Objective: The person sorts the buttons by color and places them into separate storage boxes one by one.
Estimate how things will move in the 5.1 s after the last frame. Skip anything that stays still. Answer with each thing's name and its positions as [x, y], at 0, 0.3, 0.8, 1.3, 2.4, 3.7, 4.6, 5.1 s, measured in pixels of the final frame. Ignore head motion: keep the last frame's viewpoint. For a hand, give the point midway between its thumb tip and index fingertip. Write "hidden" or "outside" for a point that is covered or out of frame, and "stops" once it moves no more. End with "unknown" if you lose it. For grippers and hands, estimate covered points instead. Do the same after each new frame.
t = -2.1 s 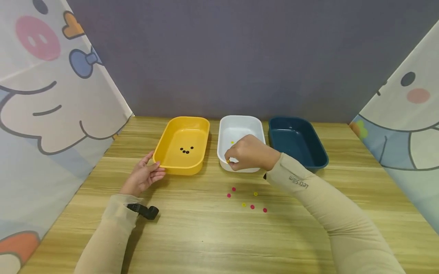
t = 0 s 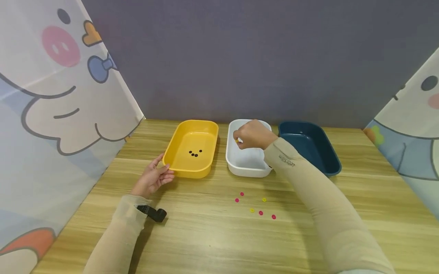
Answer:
yellow button: [237, 142] [237, 137] [245, 135] [241, 140] [237, 147] stops
right hand: [240, 142] [239, 137] [245, 134] [242, 139] [241, 154] [255, 213] stops

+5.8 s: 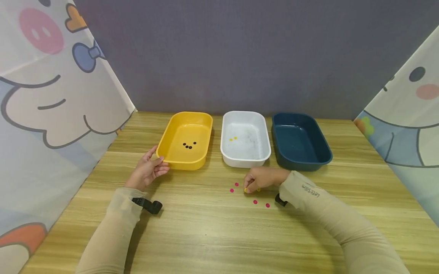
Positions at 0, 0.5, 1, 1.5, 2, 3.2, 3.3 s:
yellow button: [246, 190] [243, 184] [244, 166] [244, 149] [238, 137] stops
right hand: [248, 196] [245, 187] [246, 169] [245, 151] [241, 138] stops

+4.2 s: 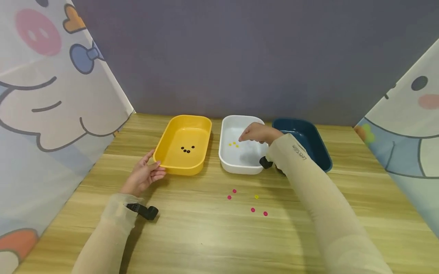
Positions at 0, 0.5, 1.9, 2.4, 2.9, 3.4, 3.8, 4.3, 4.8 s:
yellow button: [257, 197] [257, 197] hidden hidden [258, 196] [257, 193] [253, 184] [250, 158] [245, 143]

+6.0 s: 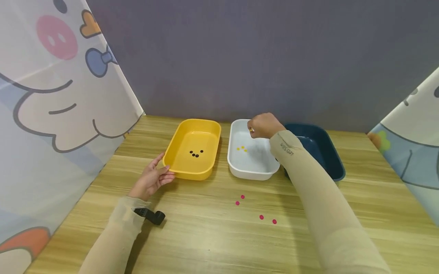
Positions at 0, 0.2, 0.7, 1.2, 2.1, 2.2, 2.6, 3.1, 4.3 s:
yellow button: hidden [249, 134] [244, 139] [238, 151] stops

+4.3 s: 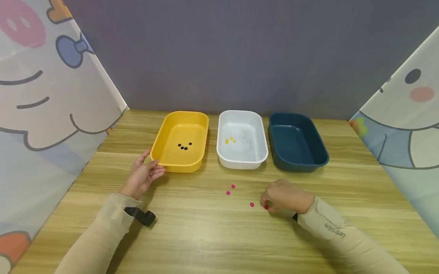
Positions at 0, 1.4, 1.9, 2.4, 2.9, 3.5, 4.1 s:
pink button: [266, 207] [269, 195] [279, 177] [301, 161] [305, 152] [303, 142] [293, 130]
right hand: [272, 213] [276, 199] [284, 179] [305, 164] [310, 154] [308, 144] [299, 133]

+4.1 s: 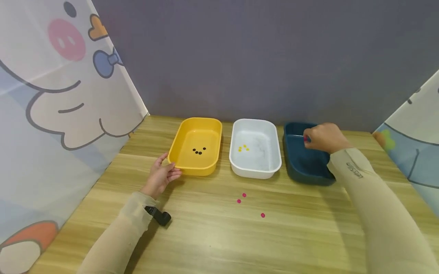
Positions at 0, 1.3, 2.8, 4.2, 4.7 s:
pink button: [306, 139] [298, 144] [295, 154] stops
right hand: [313, 142] [301, 150] [273, 183] [264, 223] [265, 222]

